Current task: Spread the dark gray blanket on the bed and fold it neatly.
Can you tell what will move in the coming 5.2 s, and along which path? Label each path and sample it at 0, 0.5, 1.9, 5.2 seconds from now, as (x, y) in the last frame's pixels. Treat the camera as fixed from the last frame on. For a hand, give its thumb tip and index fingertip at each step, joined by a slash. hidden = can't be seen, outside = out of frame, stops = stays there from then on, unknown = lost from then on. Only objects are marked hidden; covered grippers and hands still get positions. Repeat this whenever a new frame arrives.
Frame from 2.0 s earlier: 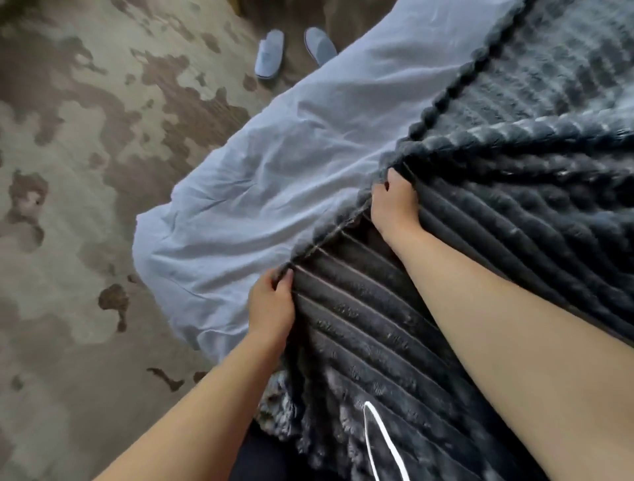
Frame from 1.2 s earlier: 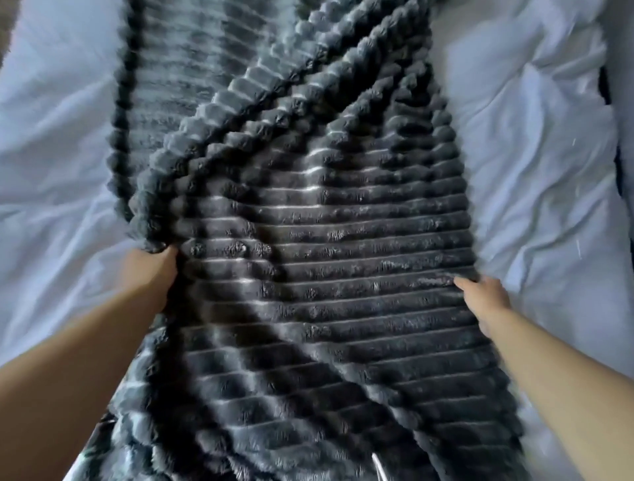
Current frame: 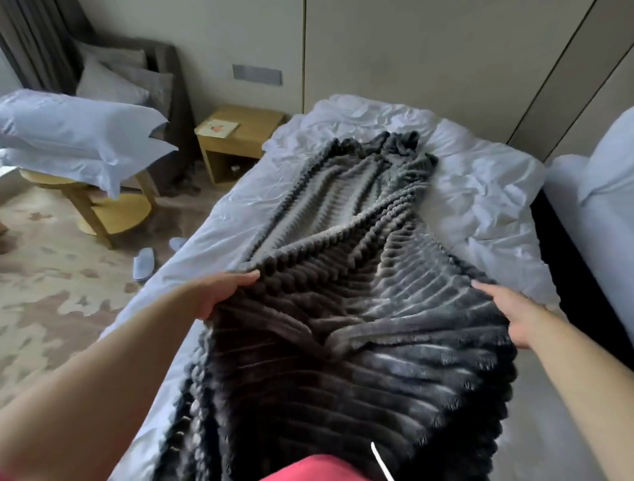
dark gray ribbed blanket: (352, 303) (342, 335) (366, 341) (342, 358)
left hand: (262, 277)/(259, 290) (230, 348)/(222, 354) (304, 387)/(308, 372) (201, 366)/(200, 371)
right hand: (467, 288)/(463, 298) (465, 384)/(458, 356) (350, 323)/(333, 308) (486, 458)/(477, 454)

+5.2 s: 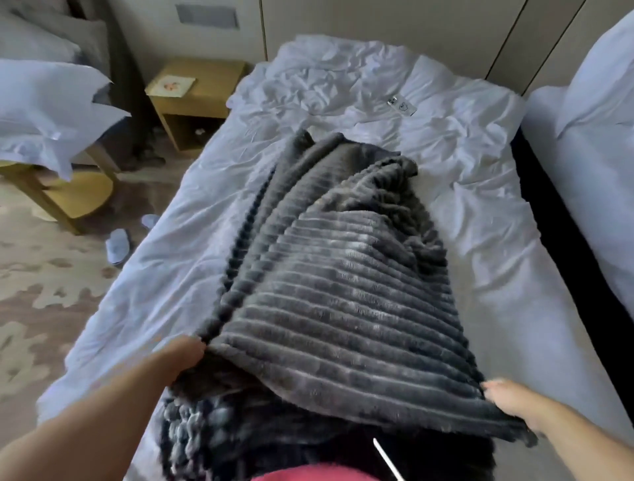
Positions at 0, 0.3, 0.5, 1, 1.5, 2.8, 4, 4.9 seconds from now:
dark gray ribbed blanket: (342, 317) (342, 351) (340, 350) (330, 296) (339, 253) (312, 184) (294, 224) (280, 259)
left hand: (199, 345)/(198, 349) (198, 404)/(195, 410) (220, 360)/(216, 359) (248, 298)/(250, 293) (313, 230)/(317, 228) (310, 182)/(314, 183) (239, 218)/(243, 223) (208, 277)/(213, 282)
right hand: (485, 389)/(475, 386) (482, 430)/(483, 428) (445, 360)/(449, 370) (385, 281)/(385, 287) (383, 200)/(386, 185) (306, 132)/(299, 136) (258, 193)/(241, 185) (274, 202)/(269, 207)

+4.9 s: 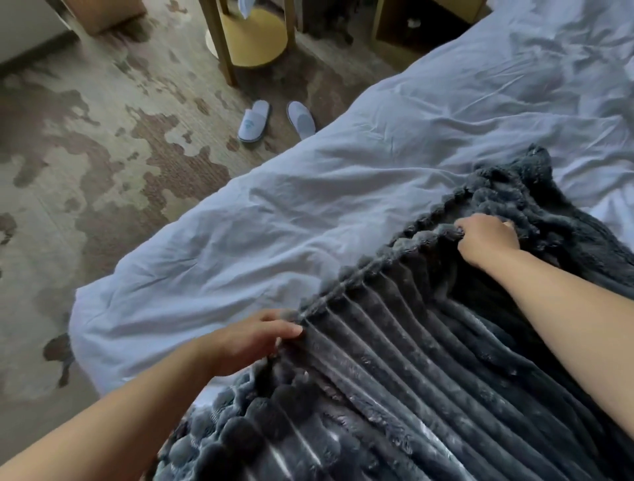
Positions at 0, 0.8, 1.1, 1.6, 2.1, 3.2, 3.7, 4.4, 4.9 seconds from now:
dark gray ribbed blanket: (426, 367) (480, 311) (502, 286) (526, 326) (504, 354) hidden hidden outside outside
left hand: (306, 339)/(308, 347) (436, 225)/(428, 204) (493, 183)/(460, 168) (505, 209)/(491, 192) (465, 254)/(468, 257) unknown
right hand: (475, 238)/(458, 236) (534, 185)/(556, 179) (582, 162)/(586, 161) outside outside unknown

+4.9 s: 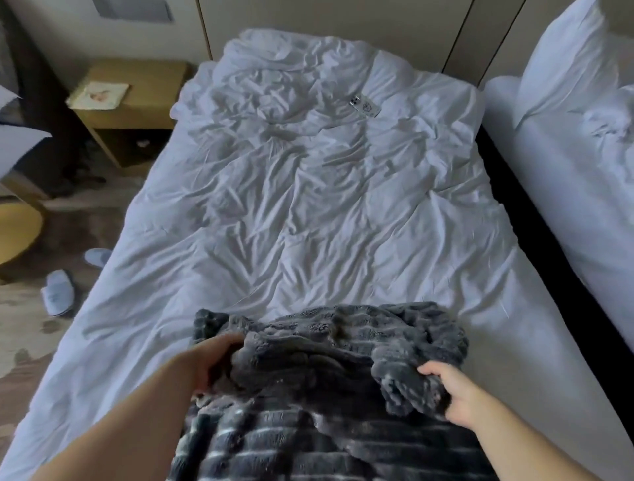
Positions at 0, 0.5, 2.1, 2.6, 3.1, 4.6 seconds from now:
dark gray ribbed blanket: (327, 407) (346, 178) hidden hidden (348, 310) (325, 290)
left hand: (254, 343)/(252, 362) (242, 73)/(255, 92) unknown
right hand: (414, 373)/(413, 378) (432, 65)/(417, 91) unknown

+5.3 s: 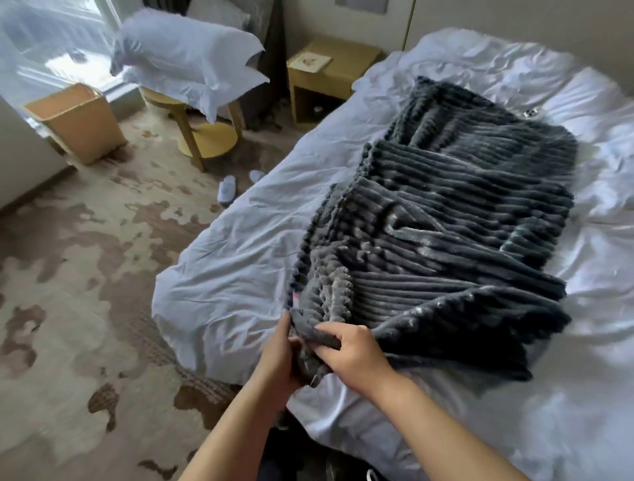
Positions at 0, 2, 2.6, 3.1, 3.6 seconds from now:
dark gray ribbed blanket: (436, 228) outside outside outside outside
left hand: (291, 308)/(332, 343) outside outside outside outside/(102, 462)
right hand: (308, 344)/(303, 335) outside unknown

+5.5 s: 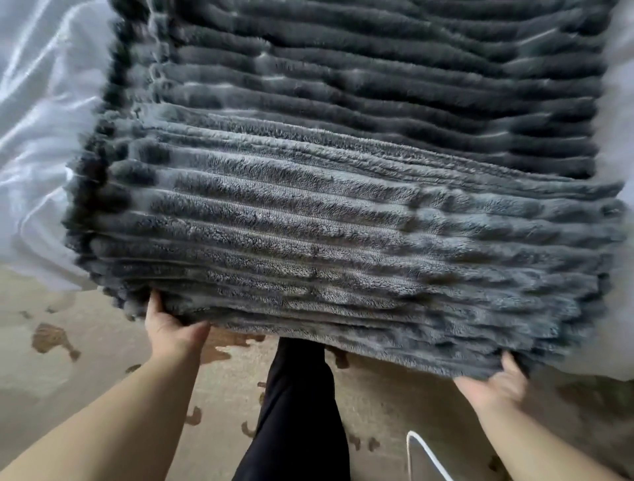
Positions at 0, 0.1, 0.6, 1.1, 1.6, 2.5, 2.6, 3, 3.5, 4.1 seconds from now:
dark gray ribbed blanket: (352, 149) (355, 148) (393, 136) (404, 295) (437, 256) outside outside outside (408, 28) outside

